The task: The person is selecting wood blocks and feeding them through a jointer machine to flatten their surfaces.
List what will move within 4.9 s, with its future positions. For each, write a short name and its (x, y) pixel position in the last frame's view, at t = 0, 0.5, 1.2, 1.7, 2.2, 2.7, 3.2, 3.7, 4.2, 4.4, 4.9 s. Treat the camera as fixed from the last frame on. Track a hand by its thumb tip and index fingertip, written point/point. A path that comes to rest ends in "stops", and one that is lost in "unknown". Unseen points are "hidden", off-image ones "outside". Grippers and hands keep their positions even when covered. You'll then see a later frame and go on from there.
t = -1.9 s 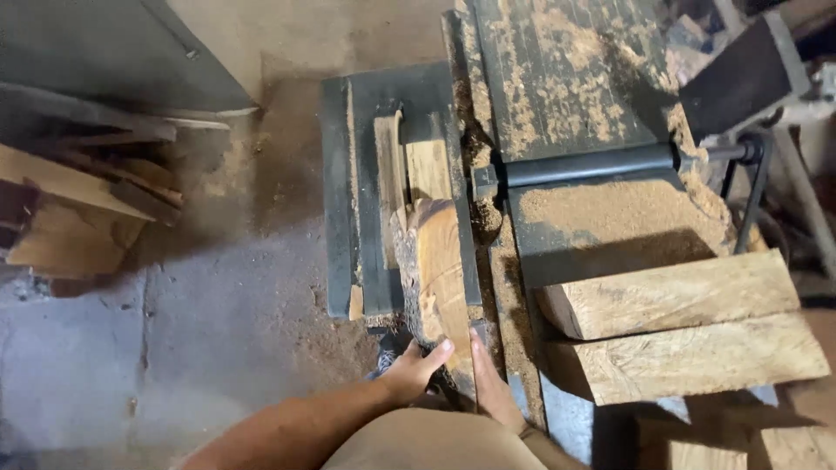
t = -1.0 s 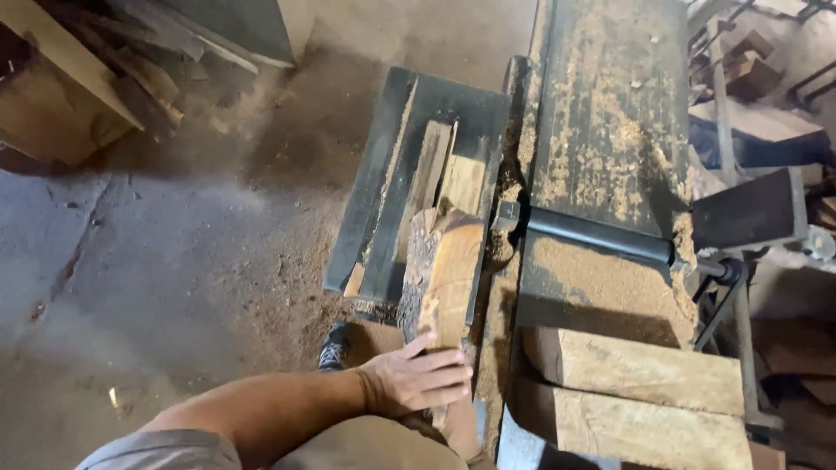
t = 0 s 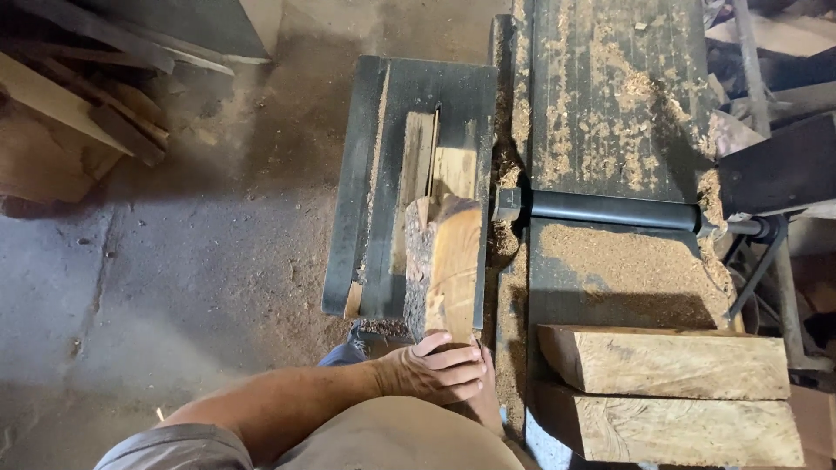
bark-edged wood block: (448, 274) (450, 260) (450, 246) (463, 248) (463, 273) (440, 302) (407, 327) (415, 314) (426, 303) (424, 296) (423, 294)
left hand: (468, 382)/(481, 384) (470, 360)/(482, 366) (470, 343)/(483, 346) (472, 409)/(492, 348) (440, 376)/(498, 342) outside/(369, 441) outside outside outside outside outside
right hand: (481, 410)/(450, 410) (476, 349)/(469, 334) (454, 344)/(455, 317) (427, 377)/(454, 314) (443, 381)/(487, 337) (412, 388)/(453, 335) (389, 398)/(429, 351) (397, 383)/(439, 336) (407, 372)/(446, 326) (404, 363)/(447, 320) (402, 360)/(443, 316)

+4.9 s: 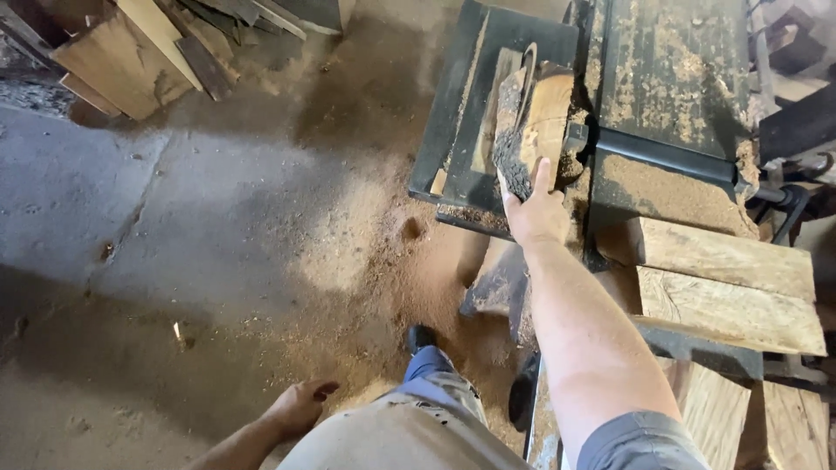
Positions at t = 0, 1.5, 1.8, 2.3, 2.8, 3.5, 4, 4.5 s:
bark-edged wood block: (541, 131) (541, 125) (543, 120) (541, 131) (539, 126) (526, 155) (541, 131) (521, 174)
left hand: (310, 406)/(338, 385) (292, 432)/(317, 416) (288, 442)/(312, 419) (280, 466)/(301, 448) (282, 469)/(303, 450) outside/(293, 453) outside (309, 405)/(321, 383)
right hand: (508, 191)/(548, 160) (509, 182)/(550, 151) (512, 182)/(550, 149) (510, 214)/(558, 166) (512, 203)/(557, 155) (506, 229)/(547, 181) (515, 205)/(556, 160) (493, 249)/(554, 208)

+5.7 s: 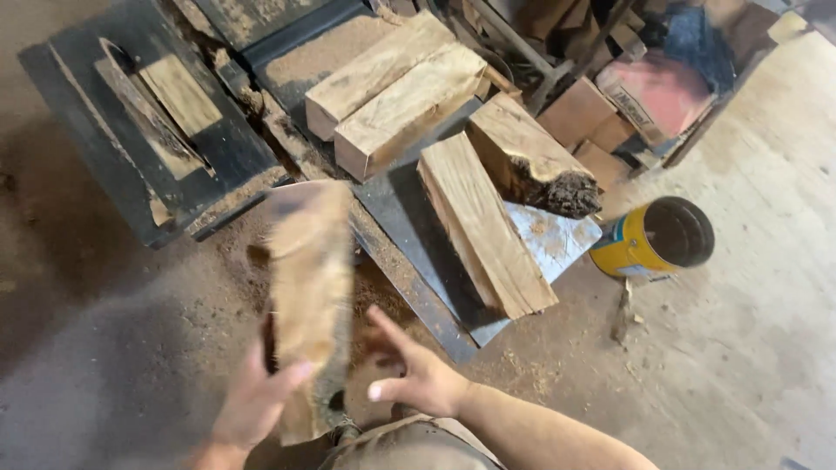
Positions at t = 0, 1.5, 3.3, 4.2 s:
bark-edged wood block: (311, 300) (552, 262) (530, 225) (530, 225)
thin bark offcut: (146, 111) (146, 111) (123, 113) (140, 138)
left hand: (323, 359)/(290, 296) (397, 375)/(408, 345) (84, 126)/(88, 105) (120, 198)/(136, 177)
right hand: (370, 393)/(375, 309) (550, 289)/(580, 236) unknown

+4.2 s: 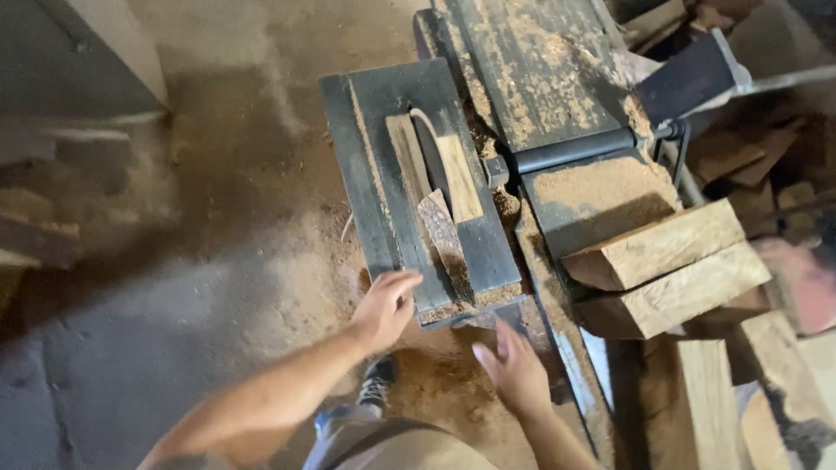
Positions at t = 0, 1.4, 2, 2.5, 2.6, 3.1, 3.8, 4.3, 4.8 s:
thin bark offcut: (445, 245) outside outside hidden hidden hidden hidden hidden hidden
squared wood block with orange grain: (703, 405) (703, 405) (703, 405) (703, 405) (703, 405) (688, 438) outside outside outside
left hand: (409, 300)/(422, 277) outside outside outside outside outside outside outside outside
right hand: (475, 347)/(498, 325) outside outside outside outside outside outside outside outside

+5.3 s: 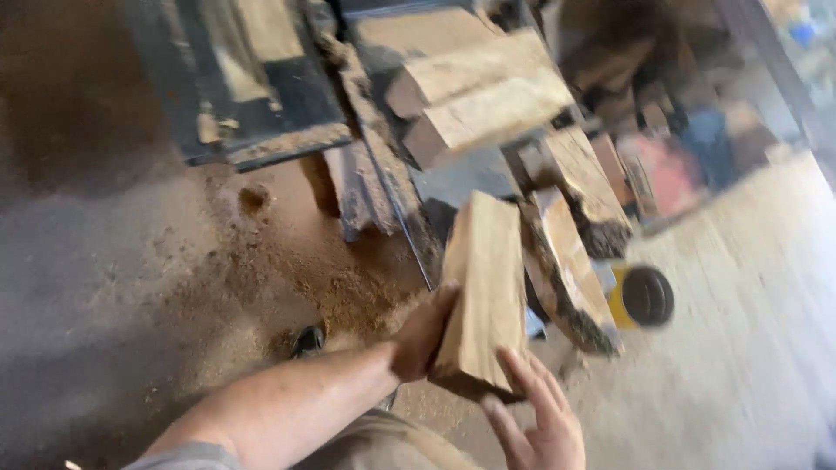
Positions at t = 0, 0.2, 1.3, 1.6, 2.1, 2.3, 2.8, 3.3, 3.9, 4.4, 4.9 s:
squared wood block with orange grain: (482, 292) (484, 296) (427, 298) (416, 295) (338, 268) (302, 232) (256, 247) (264, 204) (334, 182) (337, 170) (292, 185)
left hand: (459, 272)/(492, 290) (448, 275)/(496, 298) (436, 323)/(439, 299) (380, 371)/(374, 283) (266, 365)/(263, 265) (247, 332)/(244, 256) (211, 265)/(245, 261) (221, 222)/(276, 223) (337, 183)/(337, 195) (316, 163)/(310, 186) (263, 179)/(324, 180)
right hand: (483, 396)/(512, 343) (486, 397)/(532, 344) (419, 369)/(418, 346) (373, 383)/(388, 329) (319, 357)/(322, 329) (296, 354)/(319, 285) (296, 287)/(303, 263) (372, 251)/(350, 250) (412, 203)/(386, 205) (388, 215)/(391, 189) (347, 212)/(322, 234)

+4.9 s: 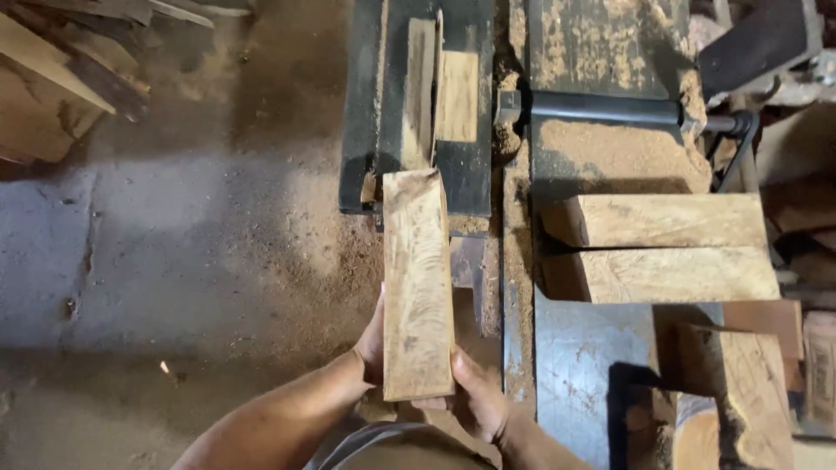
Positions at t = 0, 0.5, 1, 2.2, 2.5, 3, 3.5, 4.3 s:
squared wood block with orange grain: (417, 283) (446, 284) (441, 285) (459, 258) (460, 250) (460, 253) (455, 246) (456, 223)
left hand: (395, 286)/(448, 308) (396, 287)/(444, 306) (434, 309)/(420, 302) (454, 281)/(441, 275) (455, 272)/(436, 269) (463, 320)/(455, 292) (471, 330)/(491, 295) (481, 297)/(495, 270)
right hand: (456, 355)/(423, 345) (467, 371)/(471, 329) (456, 399)/(482, 332) (463, 365)/(490, 306) (463, 355)/(490, 303) (459, 357)/(490, 300) (461, 350)/(487, 296) (470, 332)/(482, 277)

